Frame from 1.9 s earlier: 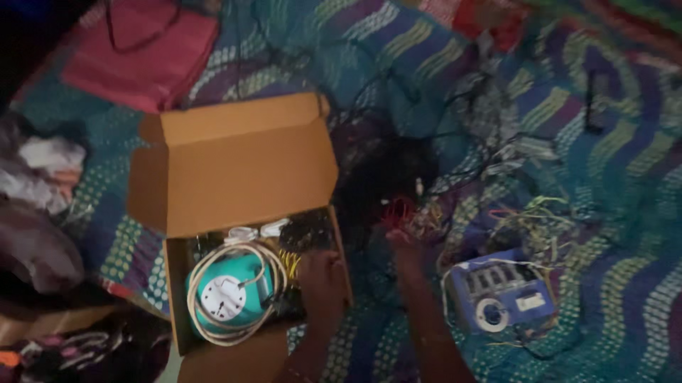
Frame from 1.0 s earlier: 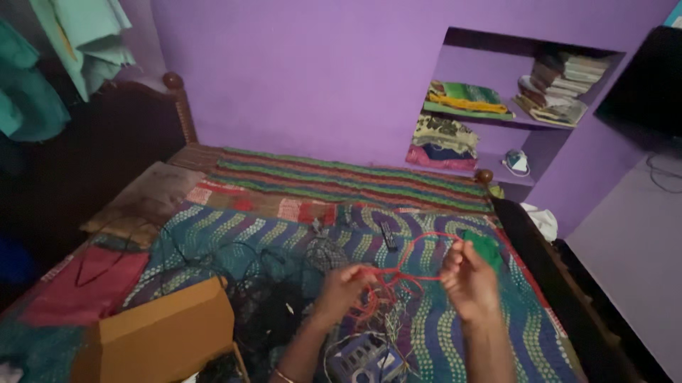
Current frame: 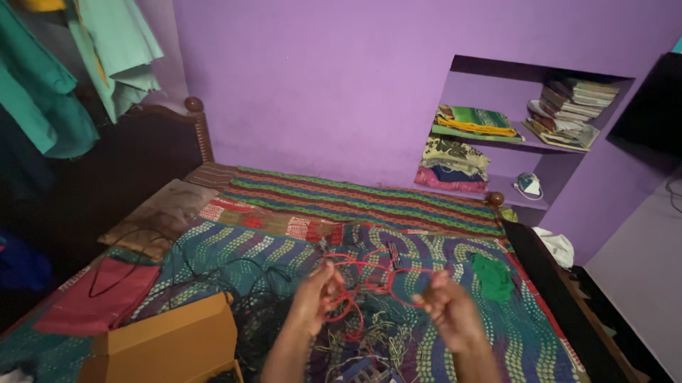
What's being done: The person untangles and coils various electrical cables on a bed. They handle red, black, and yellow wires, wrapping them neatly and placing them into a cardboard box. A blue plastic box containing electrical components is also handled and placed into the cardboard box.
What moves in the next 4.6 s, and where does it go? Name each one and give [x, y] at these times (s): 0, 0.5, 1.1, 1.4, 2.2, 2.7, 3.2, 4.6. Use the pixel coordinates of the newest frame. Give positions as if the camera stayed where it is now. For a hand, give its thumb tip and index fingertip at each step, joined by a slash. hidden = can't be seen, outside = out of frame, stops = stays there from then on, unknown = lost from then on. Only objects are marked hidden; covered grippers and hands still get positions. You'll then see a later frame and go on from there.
red cable: [357, 287] [342, 288] [353, 292] [359, 303] [346, 305] [356, 305] [354, 312] [338, 302]
left hand: [329, 264]/[336, 281] [310, 262]/[319, 271] [339, 277]/[343, 274] [348, 281]/[353, 288] [340, 289]/[344, 302] [346, 292]/[351, 294] [348, 286]/[353, 292] [309, 286]/[319, 288]
right hand: [431, 283]/[431, 286] [434, 293]/[430, 299] [377, 308]/[380, 286] [386, 290]/[385, 288] [431, 279]/[422, 264] [435, 289]/[435, 280] [398, 287]/[395, 296] [463, 287]/[461, 301]

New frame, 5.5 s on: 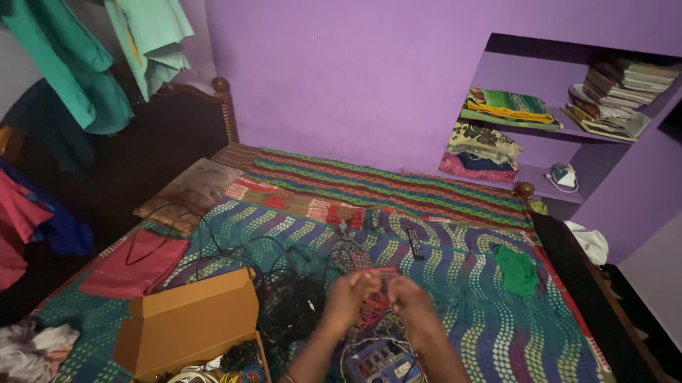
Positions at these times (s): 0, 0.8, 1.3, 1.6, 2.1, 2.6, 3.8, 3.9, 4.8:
red cable: [374, 299] [376, 292] [367, 293] [349, 293] [368, 299] [351, 287] [364, 304] [356, 294] [369, 292]
left hand: [368, 273]/[377, 275] [354, 256]/[363, 263] [350, 271]/[350, 270] [321, 269]/[328, 275] [347, 263]/[360, 271] [323, 255]/[335, 261] [350, 258]/[360, 265] [336, 259]/[345, 263] [348, 271]/[356, 279]
right hand: [396, 279]/[388, 283] [435, 322]/[422, 309] [445, 287]/[440, 285] [479, 283]/[474, 277] [386, 314]/[379, 305] [409, 294]/[406, 290] [402, 305]/[401, 303] [440, 305]/[438, 298] [381, 305]/[377, 296]

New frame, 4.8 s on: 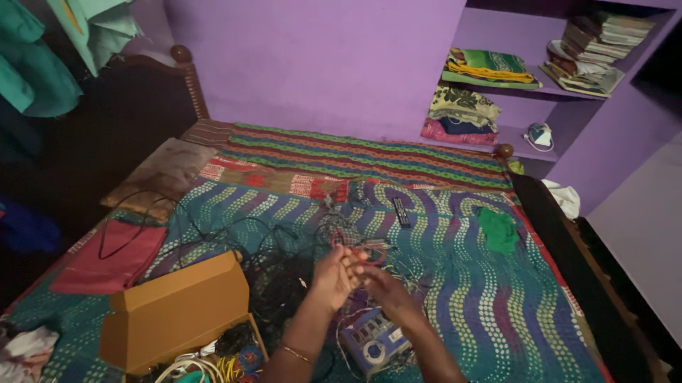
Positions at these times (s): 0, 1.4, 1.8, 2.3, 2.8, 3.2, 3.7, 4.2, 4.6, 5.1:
red cable: [359, 268] [380, 268] [378, 266] [409, 277] [380, 277] [368, 264] [403, 245] [370, 275] [373, 274] [344, 264]
left hand: [337, 249]/[345, 256] [365, 262]/[369, 268] [348, 239]/[343, 242] [367, 295]/[366, 304] [368, 268]/[361, 277] [344, 233]/[343, 243] [346, 260]/[347, 269] [352, 252]/[352, 263] [343, 259]/[342, 271] [335, 312]/[332, 320]
right hand: [372, 281]/[368, 272] [397, 271]/[393, 281] [408, 296]/[408, 307] [464, 252]/[462, 241] [384, 269]/[376, 255] [374, 257]/[357, 264] [419, 231]/[418, 228] [369, 266]/[359, 272] [385, 254]/[381, 261] [342, 262]/[339, 262]

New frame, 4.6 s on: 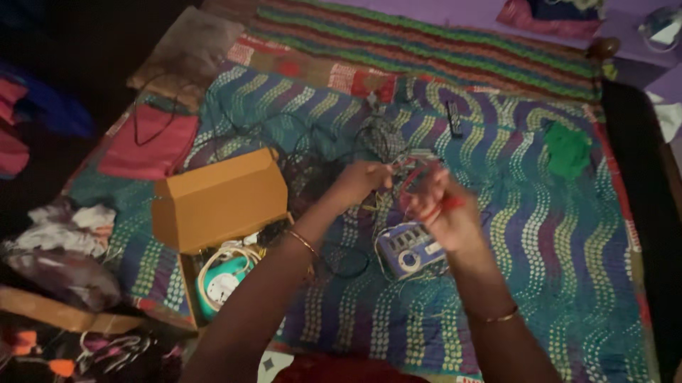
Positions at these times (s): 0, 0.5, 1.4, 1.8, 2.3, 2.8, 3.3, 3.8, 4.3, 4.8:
red cable: [424, 191] [393, 178] [432, 152] [388, 178] [460, 152] [396, 191] [408, 187] [422, 192] [469, 152] [391, 220]
left hand: [390, 172]/[388, 184] [379, 226]/[375, 233] [386, 207]/[382, 217] [380, 150]/[376, 155] [369, 222]/[363, 232] [360, 156]/[358, 169] [386, 232]/[382, 235] [377, 194]/[379, 209] [362, 215]/[361, 223] [371, 178]/[368, 188]
right hand: [444, 173]/[439, 180] [392, 177]/[387, 175] [438, 144]/[428, 138] [398, 167]/[383, 172] [459, 147]/[453, 148] [412, 185]/[395, 190] [399, 192]/[390, 190] [437, 169]/[418, 174] [462, 166]/[448, 161] [410, 206]/[393, 217]

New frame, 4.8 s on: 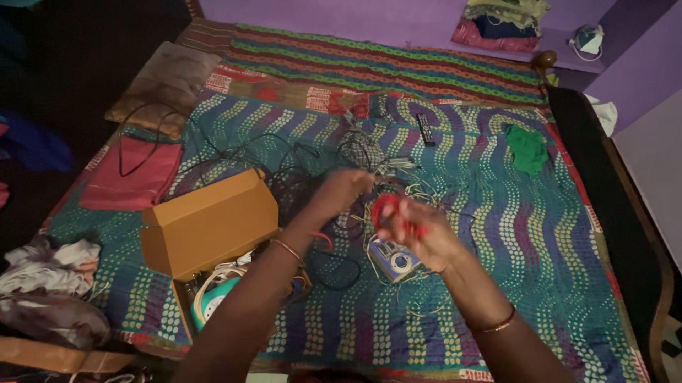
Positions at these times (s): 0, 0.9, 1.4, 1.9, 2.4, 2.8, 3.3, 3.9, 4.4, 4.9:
red cable: [391, 214] [399, 223] [429, 201] [418, 201] [410, 207] [421, 203] [411, 207] [395, 216] [391, 210] [408, 213]
left hand: [368, 179]/[366, 189] [387, 200]/[387, 209] [399, 204]/[407, 208] [396, 199]/[406, 190] [389, 195]/[399, 210] [393, 205]/[400, 194] [395, 215]/[404, 213] [388, 217]/[379, 212] [380, 210]/[382, 198] [396, 210]/[398, 207]
right hand: [408, 198]/[394, 210] [419, 213]/[403, 229] [443, 184]/[435, 195] [444, 186]/[434, 202] [435, 196]/[427, 212] [450, 193]/[442, 209] [435, 195]/[425, 209] [402, 211]/[391, 221] [407, 208]/[396, 218] [422, 204]/[416, 208]

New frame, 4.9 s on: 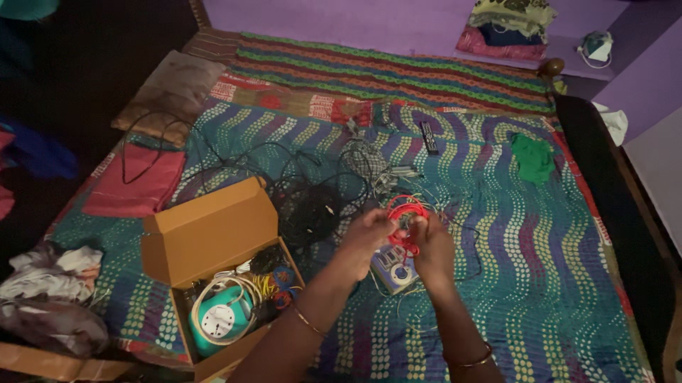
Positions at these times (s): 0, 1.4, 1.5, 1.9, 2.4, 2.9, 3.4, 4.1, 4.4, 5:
red cable: [407, 224] [413, 220] [414, 218] [416, 220] [410, 231] [422, 226] [402, 229] [403, 222] [404, 225] [410, 218]
left hand: [394, 221]/[397, 218] [391, 228]/[390, 218] [393, 225]/[393, 214] [375, 212]/[379, 208] [390, 220]/[399, 224] [398, 220]/[405, 214] [394, 228]/[400, 226] [393, 221]/[390, 204] [399, 224]/[396, 215] [401, 224]/[391, 199]
right hand: [420, 215]/[415, 220] [426, 214]/[423, 213] [428, 212]/[425, 215] [434, 218]/[430, 227] [430, 232]/[421, 231] [452, 224]/[441, 237] [418, 229]/[408, 233] [419, 216]/[409, 228] [419, 218]/[407, 221] [423, 212]/[416, 216]

